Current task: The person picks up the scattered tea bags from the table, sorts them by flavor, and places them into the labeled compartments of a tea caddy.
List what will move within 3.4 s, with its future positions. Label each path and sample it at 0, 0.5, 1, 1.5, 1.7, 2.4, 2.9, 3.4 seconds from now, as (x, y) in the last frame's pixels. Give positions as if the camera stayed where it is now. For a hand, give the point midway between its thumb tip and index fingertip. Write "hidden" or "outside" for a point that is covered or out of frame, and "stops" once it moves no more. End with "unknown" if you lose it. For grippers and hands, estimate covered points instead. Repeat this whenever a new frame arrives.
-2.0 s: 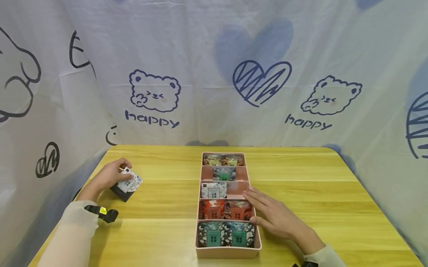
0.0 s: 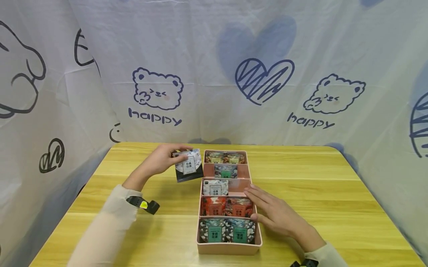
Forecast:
white and black tea bag packet: (189, 165) (206, 165) (219, 168) (231, 173) (233, 177) (237, 187) (238, 191) (237, 191)
left hand: (191, 153) (206, 153) (220, 156) (231, 161) (234, 164) (239, 175) (238, 182) (235, 178)

